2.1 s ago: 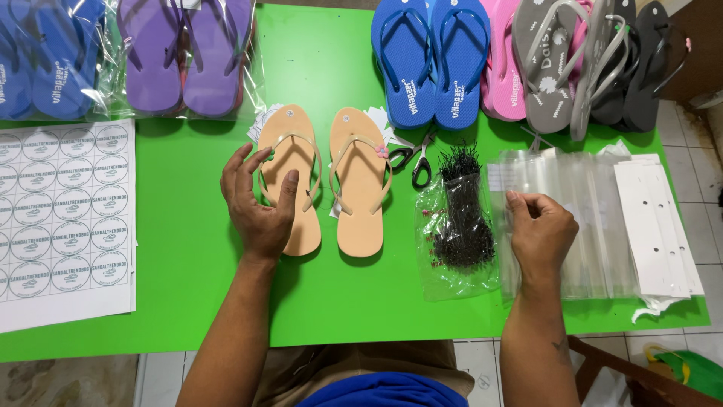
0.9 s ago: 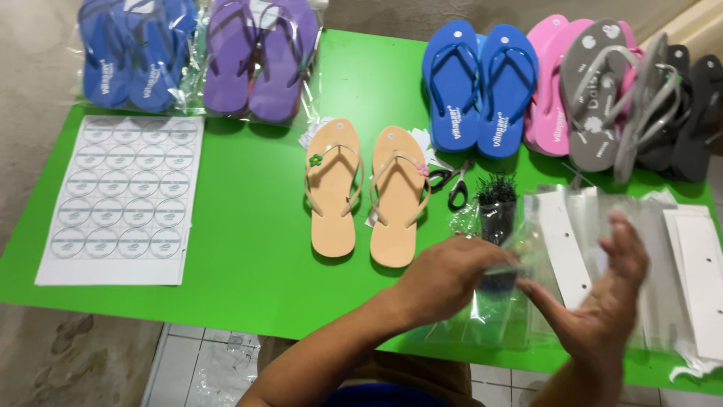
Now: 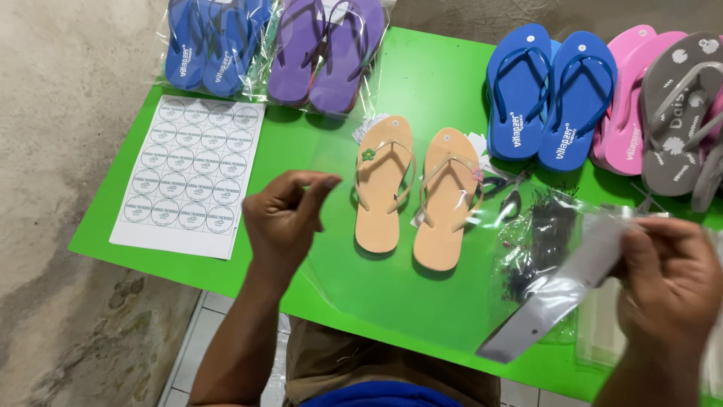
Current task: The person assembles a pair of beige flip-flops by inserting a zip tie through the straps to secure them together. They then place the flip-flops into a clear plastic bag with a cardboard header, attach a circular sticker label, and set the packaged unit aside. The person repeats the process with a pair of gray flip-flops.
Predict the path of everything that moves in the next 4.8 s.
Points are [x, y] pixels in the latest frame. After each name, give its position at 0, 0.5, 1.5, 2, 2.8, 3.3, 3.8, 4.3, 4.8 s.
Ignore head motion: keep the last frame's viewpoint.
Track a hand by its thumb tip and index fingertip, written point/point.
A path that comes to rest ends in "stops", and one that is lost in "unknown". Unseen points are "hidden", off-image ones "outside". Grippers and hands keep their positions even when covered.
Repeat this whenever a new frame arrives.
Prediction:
pair of beige flip-flops: [413, 193] [413, 193] [422, 191] [411, 189] [412, 182] [422, 184] [417, 188] [440, 178] [451, 182]
clear plastic bag with white header: [452, 243] [311, 216] [311, 216] [311, 216] [312, 219] [313, 216] [305, 226] [330, 210] [333, 209]
left hand: [328, 179]/[330, 179] [274, 162]/[235, 139] [414, 182]/[396, 141] [417, 179]/[406, 165] [412, 183]/[405, 177] [400, 160]/[376, 138] [391, 160]/[365, 164] [407, 174]/[395, 139] [416, 176]/[404, 144]
right hand: [622, 247]/[626, 243] [426, 166]/[435, 150] [476, 190]/[489, 192] [464, 188]/[469, 192] [438, 201]/[451, 176] [450, 195]/[457, 191] [443, 199]/[451, 191] [453, 201]/[472, 174] [458, 204]/[444, 180]

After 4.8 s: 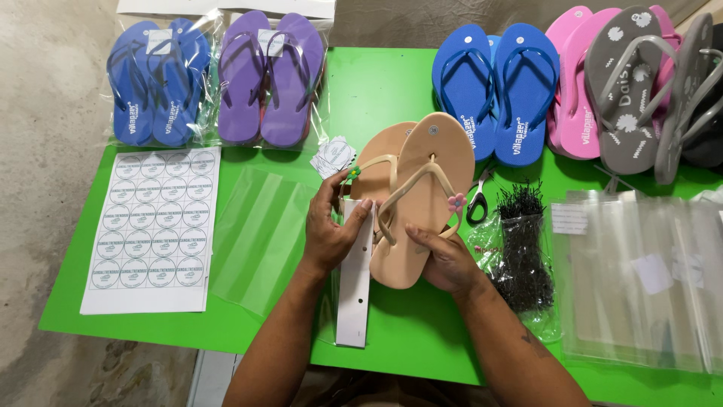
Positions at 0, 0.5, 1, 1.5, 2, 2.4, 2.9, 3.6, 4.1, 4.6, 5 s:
pair of beige flip-flops: [410, 199] [474, 171] [435, 162] [445, 163] [445, 165] [458, 185] [460, 235] [466, 220] [493, 197] [467, 213] [453, 229]
clear plastic bag with white header: [291, 249] [281, 262] [281, 262] [281, 262] [281, 262] [281, 262] [281, 262] [281, 262] [286, 259] [278, 265] [279, 267]
left hand: [366, 203]/[349, 173] [371, 203]/[344, 175] [399, 216]/[395, 205] [409, 230]/[403, 215] [409, 232]/[404, 210] [404, 248]/[401, 225] [399, 276]/[401, 250] [375, 217]/[368, 200] [377, 245]/[350, 210] [350, 246]/[335, 213] [366, 250]/[346, 216]
right hand: [412, 226]/[396, 202] [460, 198]/[459, 169] [454, 195]/[467, 170] [450, 196]/[459, 170] [454, 197]/[473, 169] [560, 183]/[537, 169] [524, 195]/[515, 193] [534, 197]/[525, 191] [563, 185]/[554, 177] [535, 193]/[524, 186] [500, 197]/[496, 199]

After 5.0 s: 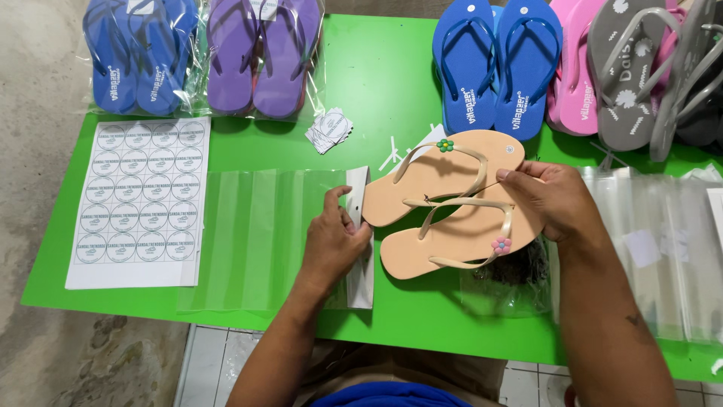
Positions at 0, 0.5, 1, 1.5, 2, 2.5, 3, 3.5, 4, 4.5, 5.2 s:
pair of beige flip-flops: [454, 205] [451, 200] [433, 211] [406, 235] [408, 239] [408, 245] [387, 242] [384, 240] [378, 242] [368, 249] [365, 249]
clear plastic bag with white header: [279, 240] [288, 247] [297, 246] [309, 242] [316, 247] [314, 248] [306, 243] [299, 236] [303, 251] [301, 256] [291, 249]
left hand: [367, 224]/[347, 189] [371, 225]/[355, 190] [383, 223]/[365, 185] [396, 226]/[378, 184] [403, 231]/[388, 188] [402, 232]/[389, 188] [404, 246]/[390, 198] [382, 280]/[360, 230] [393, 290]/[379, 243] [391, 269]/[377, 236] [387, 208]/[376, 209]
right hand: [504, 172]/[499, 175] [503, 163]/[499, 169] [486, 186]/[486, 182] [474, 206]/[460, 224] [472, 207]/[461, 227] [464, 213]/[458, 230] [445, 212]/[444, 227] [443, 209]/[438, 224] [434, 209]/[433, 222] [425, 214]/[422, 229] [422, 220]/[420, 234]

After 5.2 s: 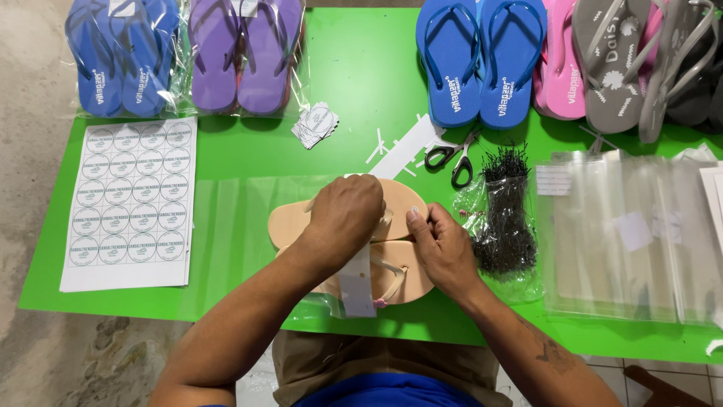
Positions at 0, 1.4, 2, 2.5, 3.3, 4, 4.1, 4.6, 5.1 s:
pair of beige flip-flops: [355, 244] [342, 235] [339, 225] [330, 227] [311, 223] [324, 219] [323, 221] [324, 226] [317, 229]
clear plastic bag with white header: [280, 246] [298, 211] [303, 209] [298, 215] [290, 214] [295, 208] [294, 208] [299, 211] [301, 211]
left hand: [376, 203]/[366, 205] [341, 309]/[331, 295] [345, 308]/[336, 300] [369, 309]/[351, 301] [385, 244]/[369, 235] [377, 233]/[363, 236] [377, 233]/[364, 236] [389, 243]/[375, 244] [370, 302]/[356, 291]
right hand: [411, 214]/[410, 228] [390, 271]/[396, 267] [387, 264]/[389, 281] [403, 246]/[415, 275] [386, 246]/[380, 249] [400, 230]/[402, 230] [400, 231]/[404, 231] [396, 238]/[399, 224] [392, 253]/[392, 245]

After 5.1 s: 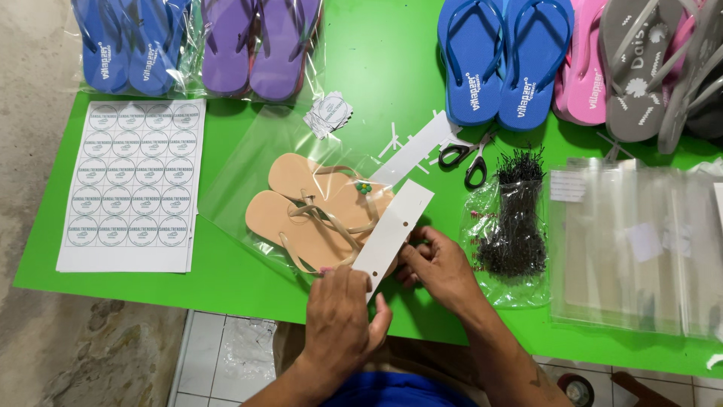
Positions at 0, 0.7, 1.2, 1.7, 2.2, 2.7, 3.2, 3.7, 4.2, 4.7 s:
pair of beige flip-flops: [325, 220] [317, 201] [313, 193] [316, 197] [317, 196] [315, 195] [315, 196] stops
clear plastic bag with white header: [313, 201] [323, 205] [328, 209] [329, 210] [329, 210] [330, 209] [328, 209] [329, 208] [333, 210] [334, 211]
left hand: [379, 298]/[365, 286] [363, 316]/[361, 308] [366, 320]/[364, 313] [367, 318]/[365, 314] [382, 321]/[362, 311] [352, 261]/[316, 228] [346, 257]/[310, 223] [339, 255]/[303, 221] [221, 200]/[209, 211] [231, 201]/[225, 215]
right hand: [401, 249]/[401, 240] [365, 255]/[364, 249] [364, 238]/[365, 228] [377, 228]/[371, 230] [386, 237]/[386, 228] [377, 250]/[362, 213] [380, 249]/[367, 212] [369, 275]/[346, 247] [390, 299]/[388, 299] [381, 302]/[387, 315]

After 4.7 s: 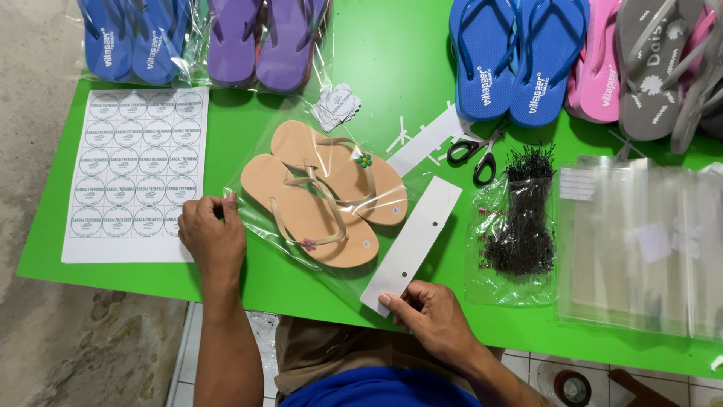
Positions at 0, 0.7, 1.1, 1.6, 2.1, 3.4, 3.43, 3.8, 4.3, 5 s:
pair of beige flip-flops: [323, 193] [315, 214] stops
clear plastic bag with white header: [338, 206] [330, 225] [329, 216] stops
small label with circular logo: hidden hidden [336, 107] [352, 101] hidden [415, 134] [420, 140] [438, 178] [437, 206] [464, 212]
left hand: [233, 195]/[226, 209] [220, 227]/[211, 236] [232, 211]/[201, 201] [338, 102]/[346, 86] [342, 107]/[365, 89] [405, 113]/[397, 119] [412, 120]/[404, 127] [424, 168]/[419, 159] [424, 190]/[420, 154] [370, 204]/[360, 185]
right hand: [386, 299]/[392, 313] [388, 310]/[397, 308] [435, 249]/[443, 251] [455, 178]/[459, 185] [465, 177]/[466, 185] [463, 179]/[464, 180] [463, 181]/[463, 178] [455, 186]/[450, 189] [454, 191]/[451, 182] [482, 218]/[480, 222]

